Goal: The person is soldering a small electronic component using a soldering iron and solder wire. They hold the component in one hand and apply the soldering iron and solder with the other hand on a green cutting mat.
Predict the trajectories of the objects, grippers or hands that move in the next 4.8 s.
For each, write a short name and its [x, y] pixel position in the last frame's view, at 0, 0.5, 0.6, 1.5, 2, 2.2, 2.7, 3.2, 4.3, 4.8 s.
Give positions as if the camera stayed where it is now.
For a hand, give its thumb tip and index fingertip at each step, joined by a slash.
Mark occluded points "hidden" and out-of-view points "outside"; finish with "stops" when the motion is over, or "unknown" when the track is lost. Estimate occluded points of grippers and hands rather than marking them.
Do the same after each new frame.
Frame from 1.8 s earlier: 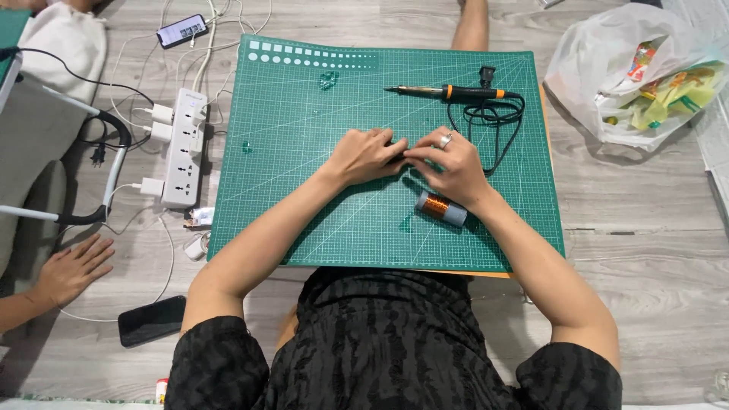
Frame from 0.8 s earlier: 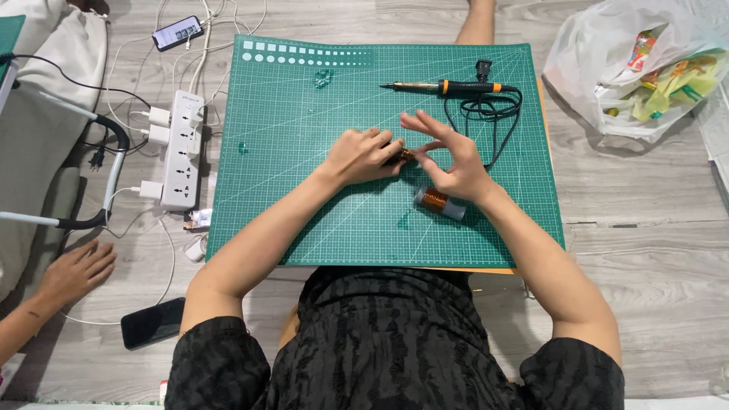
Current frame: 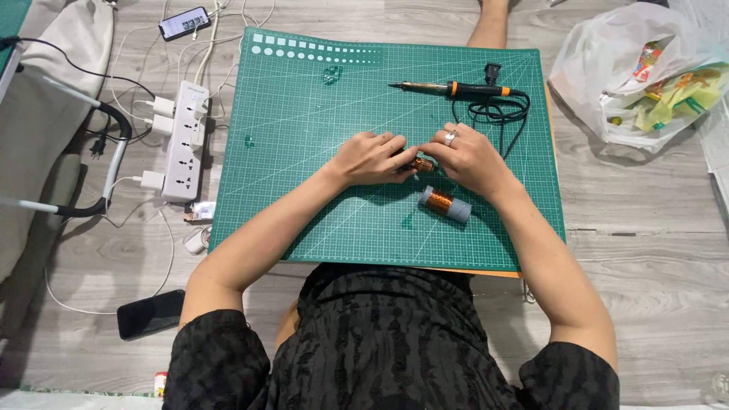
copper-wound motor armature: [417, 165] [408, 139] [404, 135] [405, 123] [403, 120] [396, 112] [421, 172] [411, 138] [418, 155] [412, 138]
left hand: [414, 166]/[413, 146] [405, 147]/[400, 129] [403, 144]/[399, 124] [406, 130]/[402, 111] [408, 129]/[401, 107] [402, 123]/[397, 104] [417, 176]/[420, 156] [411, 147]/[407, 128] [419, 163]/[417, 138] [415, 151]/[409, 126]
right hand: [426, 145]/[424, 149] [431, 142]/[431, 142] [431, 143]/[430, 144] [427, 158]/[417, 162] [426, 161]/[415, 165] [436, 148]/[427, 153] [441, 140]/[438, 142] [416, 160]/[417, 164] [427, 147]/[431, 152] [428, 155]/[426, 159]

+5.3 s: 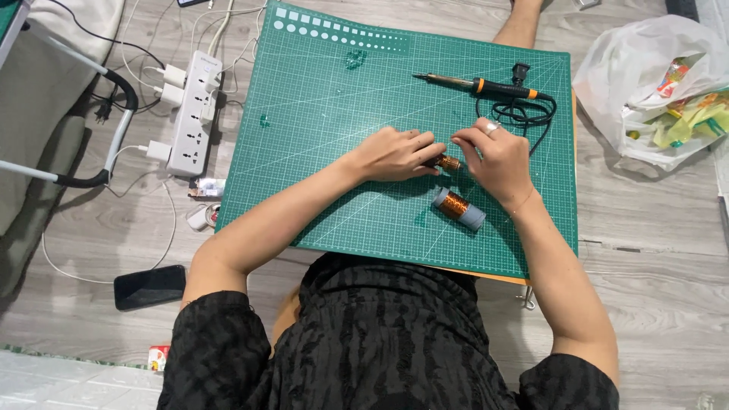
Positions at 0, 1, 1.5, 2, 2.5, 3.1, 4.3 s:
copper-wound motor armature: [445, 163] [433, 127] [449, 157] [435, 149] [435, 132] [440, 143] [435, 140]
left hand: [440, 170]/[438, 147] [433, 137]/[429, 115] [440, 166]/[441, 144] [441, 161]/[435, 137] [435, 142]/[431, 120] [437, 152]/[441, 129] [439, 149]/[437, 127]
right hand: [457, 136]/[458, 138] [454, 145]/[445, 151] [454, 150]/[445, 152] [450, 145]/[455, 149] [449, 145]/[449, 149] [447, 147]/[450, 160] [452, 137]/[453, 142]

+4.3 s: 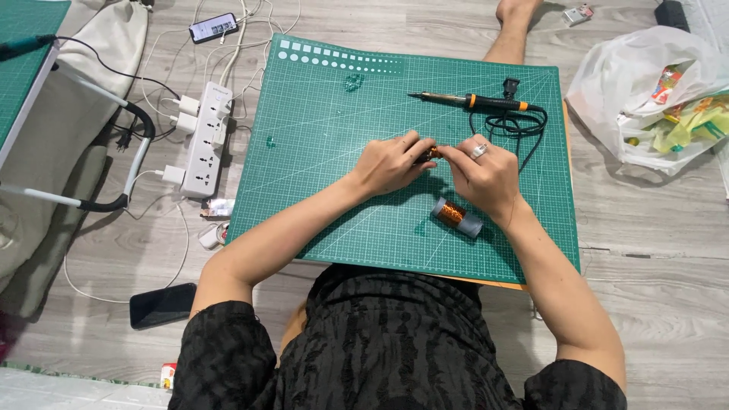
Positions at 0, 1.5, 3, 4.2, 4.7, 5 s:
copper-wound motor armature: [429, 153] [446, 178] [429, 142] [418, 128] [414, 123] [411, 120]
left hand: [434, 161]/[431, 141] [437, 186]/[446, 165] [429, 151]/[417, 136] [426, 141]/[412, 124] [422, 135]/[409, 122] [419, 130]/[407, 121]
right hand: [444, 149]/[446, 153] [455, 154]/[448, 155] [452, 154]/[438, 151] [423, 172]/[422, 136] stops

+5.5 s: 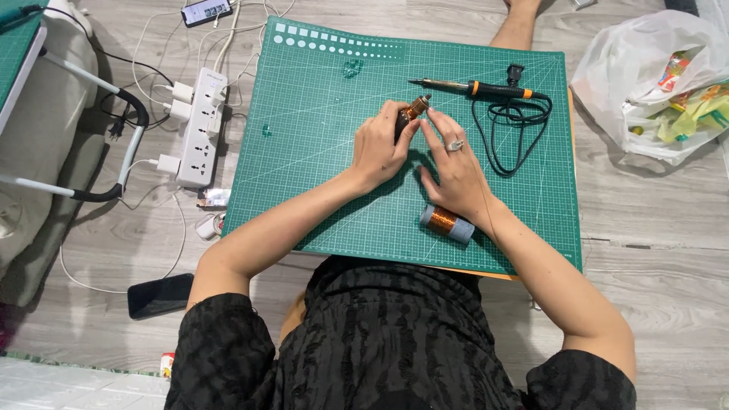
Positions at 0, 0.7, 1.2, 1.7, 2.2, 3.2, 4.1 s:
copper-wound motor armature: [413, 109] [428, 133] [429, 135] [430, 129] [430, 129] [440, 138] [438, 135]
left hand: [418, 121]/[409, 111] [434, 146]/[428, 125] [434, 144]/[429, 123] [433, 142]/[428, 121] [434, 141]/[427, 122] [441, 153]/[443, 125] [434, 139]/[429, 125]
right hand: [419, 163]/[419, 120] [440, 146]/[434, 147] [440, 142]/[439, 148] [444, 139]/[440, 145] [440, 142]/[438, 146] [450, 137]/[445, 137] [449, 138]/[440, 138]

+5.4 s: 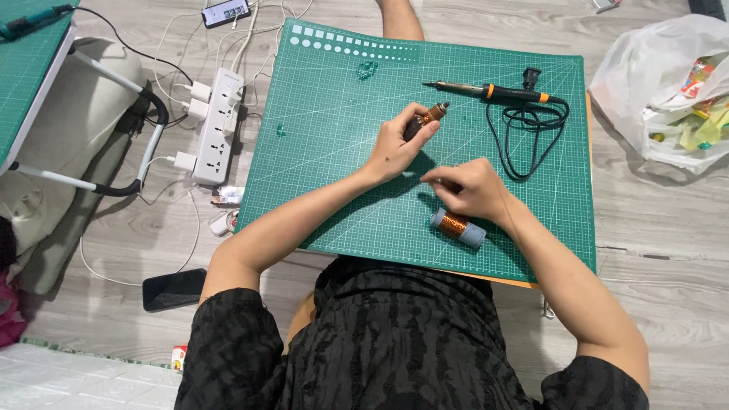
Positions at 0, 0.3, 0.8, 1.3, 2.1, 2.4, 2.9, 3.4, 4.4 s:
copper-wound motor armature: [426, 118] [426, 122] [429, 122] [446, 156] [440, 137] [433, 133] [437, 141] [441, 144] [446, 179]
left hand: [437, 123]/[434, 123] [437, 127]/[435, 125] [440, 129]/[433, 126] [451, 161]/[448, 147] [446, 152]/[439, 123] [444, 147]/[433, 117] [440, 151]/[438, 134] [449, 151]/[442, 137] [454, 188]/[455, 164]
right hand: [433, 182]/[427, 179] [464, 153]/[469, 157] [457, 149]/[452, 139] [471, 131]/[465, 128] [457, 136]/[458, 139] [464, 144]/[450, 146] [454, 149]/[444, 149] [489, 131]/[474, 131] [474, 128]/[469, 124]

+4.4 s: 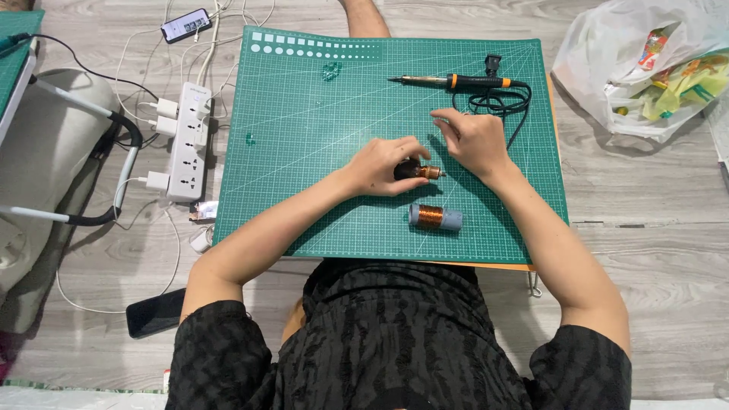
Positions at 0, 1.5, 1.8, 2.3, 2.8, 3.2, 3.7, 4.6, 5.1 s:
copper-wound motor armature: [418, 171] [386, 111] [398, 121] [417, 166] [415, 161] [407, 154] [403, 135] [415, 165] [410, 156]
left hand: [426, 179]/[425, 155] [400, 114]/[387, 106] [407, 125]/[398, 116] [425, 172]/[419, 159] [421, 165]/[418, 145] [416, 159]/[414, 140] [412, 140]/[403, 130] [423, 170]/[422, 152] [416, 161]/[413, 142]
right hand: [441, 118]/[436, 115] [437, 126]/[423, 129] [433, 133]/[426, 138] [431, 132]/[424, 136] [427, 135]/[426, 136] [426, 143]/[420, 141] [429, 139]/[422, 140] [431, 140]/[425, 136] [426, 141]/[429, 142]

